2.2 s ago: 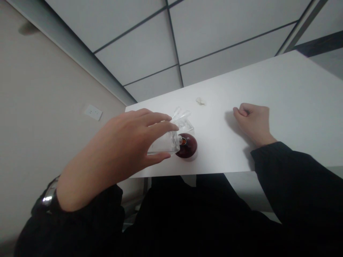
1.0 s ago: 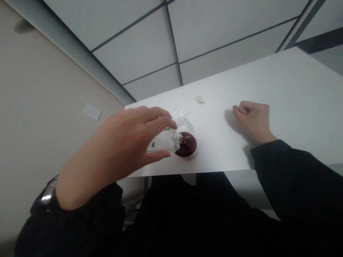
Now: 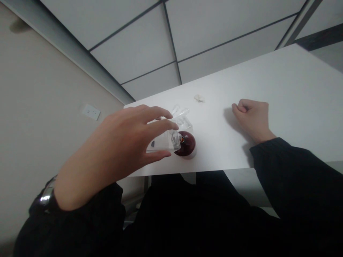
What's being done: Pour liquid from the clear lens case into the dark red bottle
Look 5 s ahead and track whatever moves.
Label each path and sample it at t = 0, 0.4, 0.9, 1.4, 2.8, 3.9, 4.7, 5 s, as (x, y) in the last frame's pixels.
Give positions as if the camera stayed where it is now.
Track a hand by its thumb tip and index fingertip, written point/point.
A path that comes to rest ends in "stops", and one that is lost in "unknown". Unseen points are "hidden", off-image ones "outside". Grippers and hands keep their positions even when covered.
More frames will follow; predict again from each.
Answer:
clear square glass bottle: (162, 140) (163, 141) (164, 141) (165, 141) (169, 141) (174, 141) (176, 141) (177, 141)
left hand: (169, 147)/(176, 133) (170, 149)/(177, 131) (172, 146)/(180, 134) (173, 146)/(181, 132) (174, 142)/(183, 134) (177, 141)/(188, 134) (179, 145)/(192, 132) (179, 145)/(196, 131)

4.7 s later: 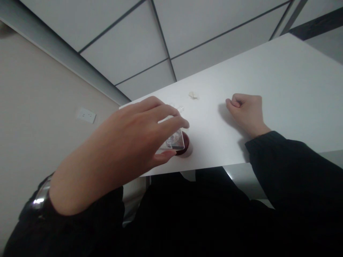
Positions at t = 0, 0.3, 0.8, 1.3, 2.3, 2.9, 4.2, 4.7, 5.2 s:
clear square glass bottle: (169, 141) (169, 141) (171, 141) (172, 141) (173, 141) (173, 141) (162, 142) (146, 144) (145, 125)
left hand: (171, 145)/(184, 131) (172, 145)/(188, 129) (172, 145)/(190, 130) (173, 144)/(190, 130) (180, 147)/(191, 133) (182, 147)/(192, 133) (167, 148)/(183, 131) (148, 150)/(156, 130) (143, 133)/(139, 122)

